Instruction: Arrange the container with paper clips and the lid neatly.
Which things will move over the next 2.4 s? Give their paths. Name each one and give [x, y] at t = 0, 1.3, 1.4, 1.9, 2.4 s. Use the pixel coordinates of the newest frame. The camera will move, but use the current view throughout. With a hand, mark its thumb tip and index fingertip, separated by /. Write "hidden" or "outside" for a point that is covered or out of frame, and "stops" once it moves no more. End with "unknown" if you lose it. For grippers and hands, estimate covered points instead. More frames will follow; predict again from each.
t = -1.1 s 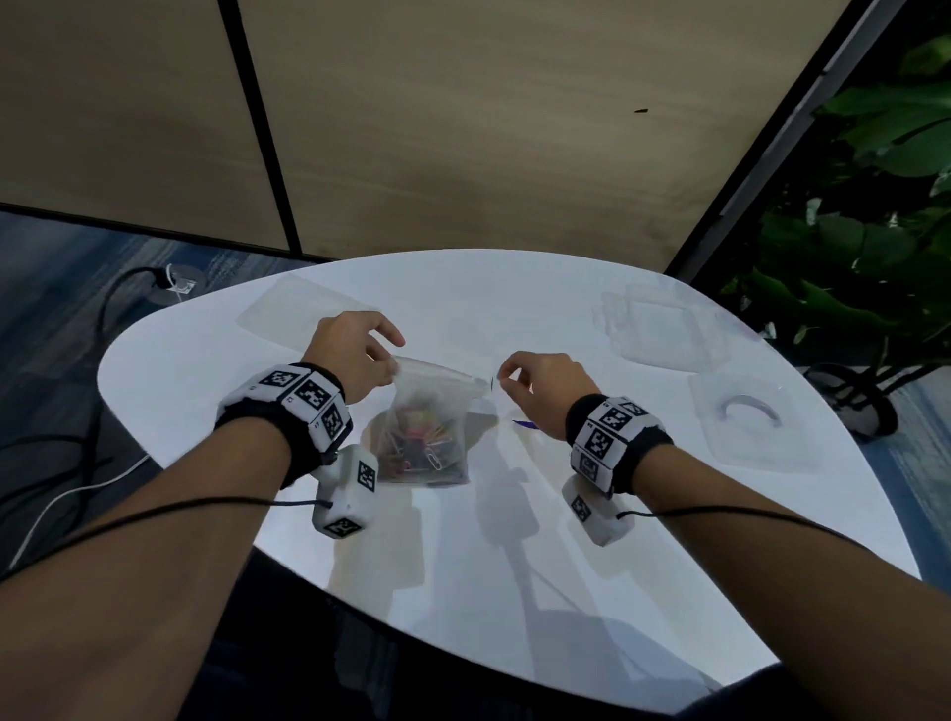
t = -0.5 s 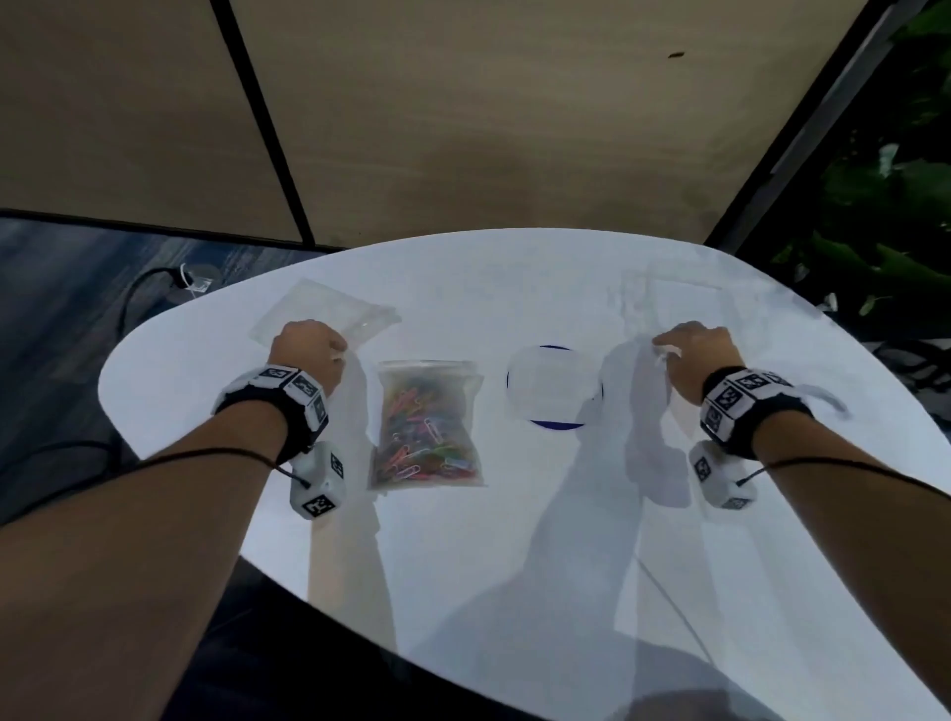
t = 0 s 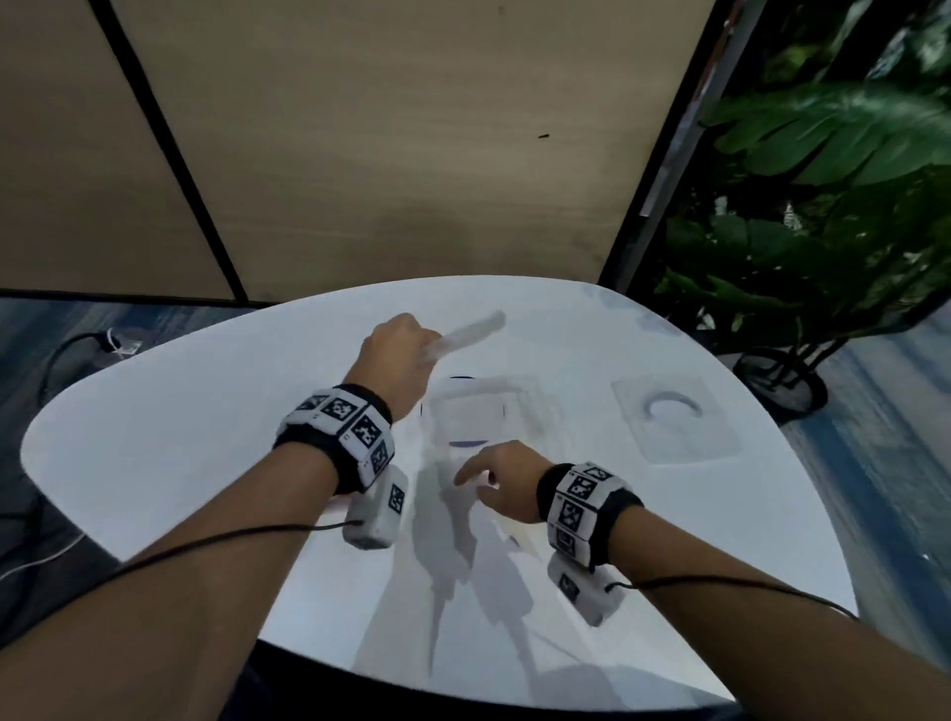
empty clear plastic bag: [459, 337] [490, 453] [484, 448] hidden hidden
clear plastic container: [483, 416] [489, 451] stops
clear lid with handle: [673, 416] [619, 351] [567, 340] [485, 435] [486, 449]
left hand: [418, 354]/[435, 364] [474, 435]/[498, 420] [455, 409]/[478, 414] [418, 434]/[392, 450] [442, 457]/[419, 467]
right hand: [483, 483]/[460, 487] [667, 349]/[671, 328] [623, 347]/[628, 321] [536, 414]/[534, 398] [538, 445]/[546, 431]

